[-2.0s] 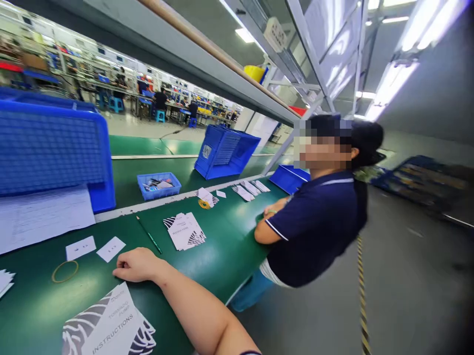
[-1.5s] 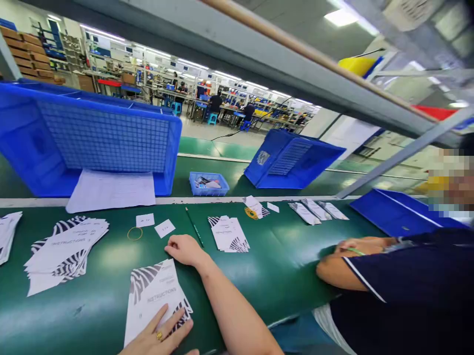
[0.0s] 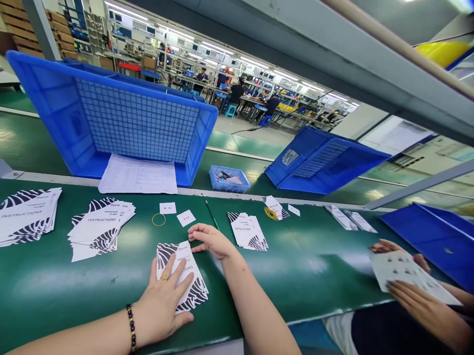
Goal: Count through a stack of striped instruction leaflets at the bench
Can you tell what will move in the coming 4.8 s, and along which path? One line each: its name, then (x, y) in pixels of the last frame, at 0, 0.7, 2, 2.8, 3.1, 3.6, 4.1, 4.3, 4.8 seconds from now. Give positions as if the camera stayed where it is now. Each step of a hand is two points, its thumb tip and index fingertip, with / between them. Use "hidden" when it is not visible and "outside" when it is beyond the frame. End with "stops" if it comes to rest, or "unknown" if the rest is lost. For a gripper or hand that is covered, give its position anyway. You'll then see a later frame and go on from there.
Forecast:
stack of striped instruction leaflets: (181, 276) (185, 280) (181, 258) (186, 235) (182, 237) (183, 237) (181, 237) (183, 237) (178, 248)
left hand: (190, 317)/(196, 275) (179, 274)/(185, 247) (168, 260)/(191, 257) (169, 244)/(171, 229) (171, 247)/(169, 229) (173, 248)/(162, 224) (174, 251)/(162, 225) (174, 257)/(163, 228) (171, 243)/(174, 234)
right hand: (193, 234)/(191, 233) (184, 247)/(183, 238) (193, 241)/(184, 233) (195, 235)/(192, 229) (185, 239)/(185, 227) (189, 240)/(189, 222) (187, 236)/(185, 230) (189, 235)/(186, 232) (185, 242)/(180, 231)

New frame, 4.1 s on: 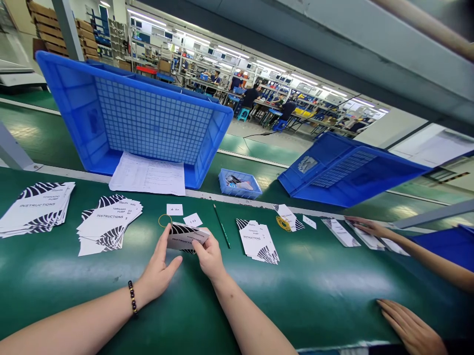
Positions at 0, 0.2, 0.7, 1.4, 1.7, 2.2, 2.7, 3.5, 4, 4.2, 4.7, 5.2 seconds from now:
stack of striped instruction leaflets: (186, 239) (188, 239) (183, 250) (186, 261) (187, 259) (193, 263) (198, 275) (189, 258) (190, 253) (192, 256) (196, 261) (192, 256)
left hand: (178, 253)/(168, 225) (178, 260)/(168, 229) (175, 245)/(179, 235) (173, 244)/(183, 243) (173, 243)/(182, 243) (177, 250)/(186, 249) (182, 259)/(187, 268) (177, 246)/(177, 257) (181, 245)/(186, 247) (180, 245)/(187, 247) (183, 254)/(192, 261) (181, 253)/(189, 254)
right hand: (193, 239)/(191, 233) (195, 238)/(192, 235) (190, 245)/(186, 233) (195, 238)/(189, 240) (200, 241)/(193, 246) (202, 243)/(191, 246) (205, 250)/(190, 258) (200, 241)/(193, 247) (202, 240)/(195, 245) (209, 247)/(193, 246) (202, 246)/(196, 250) (205, 249)/(191, 250)

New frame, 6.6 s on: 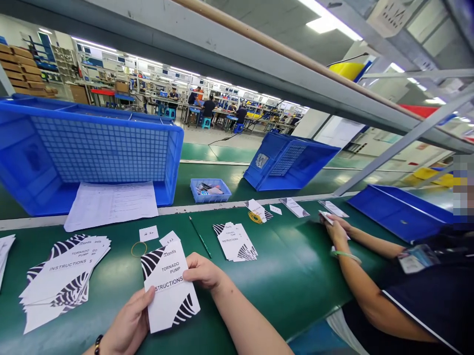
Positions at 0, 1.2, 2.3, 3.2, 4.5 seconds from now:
stack of striped instruction leaflets: (170, 284) (170, 301) (169, 308) (169, 303) (159, 282)
left hand: (157, 284)/(171, 279) (161, 288)/(169, 291) (163, 290)/(169, 298) (161, 287)/(169, 289) (146, 273)/(148, 275)
right hand: (184, 278)/(173, 280) (182, 301)/(168, 302) (194, 304)/(168, 310) (184, 304)/(166, 302) (171, 280)/(163, 279)

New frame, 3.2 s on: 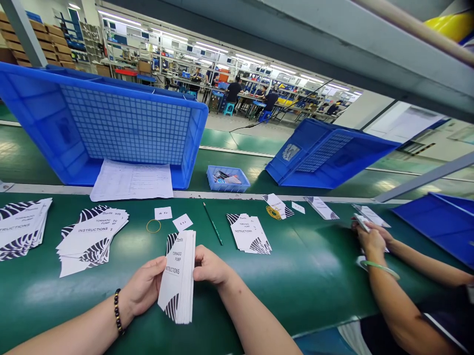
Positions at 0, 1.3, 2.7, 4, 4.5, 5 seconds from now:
stack of striped instruction leaflets: (179, 275) (170, 256) (171, 262) (171, 254) stops
left hand: (171, 260)/(179, 263) (159, 246)/(159, 248) (162, 248)/(166, 241) (158, 244)/(157, 245) stops
right hand: (193, 278)/(176, 274) (181, 255)/(173, 253) (188, 254)/(185, 239) (186, 252)/(182, 252) (188, 247)/(192, 255) (190, 245)/(190, 255)

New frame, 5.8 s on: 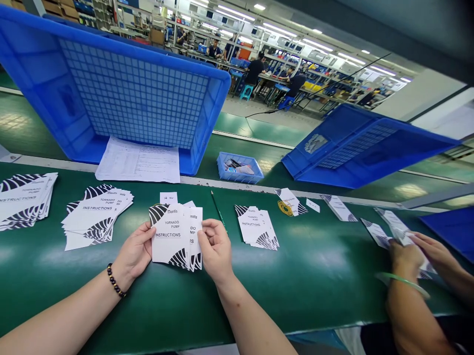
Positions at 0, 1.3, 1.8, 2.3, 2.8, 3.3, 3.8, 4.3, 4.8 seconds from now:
right hand: (201, 231)/(200, 225) (191, 234)/(190, 230) (198, 231)/(193, 224) (194, 234)/(189, 235) (196, 232)/(196, 237) (192, 232)/(187, 238) (193, 231)/(191, 237) (194, 231)/(189, 235) (190, 233)/(191, 237)

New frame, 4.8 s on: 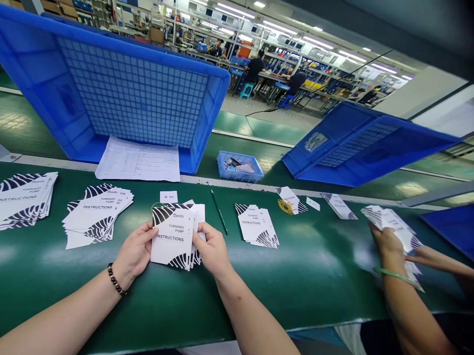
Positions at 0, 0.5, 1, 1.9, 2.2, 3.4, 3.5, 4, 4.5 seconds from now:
right hand: (190, 231)/(191, 236) (197, 226)/(196, 216) (191, 231)/(189, 225) (193, 231)/(191, 235) (191, 231)/(195, 239) (194, 231)/(193, 236) (197, 230)/(197, 234) (196, 231)/(189, 227) (193, 231)/(189, 229)

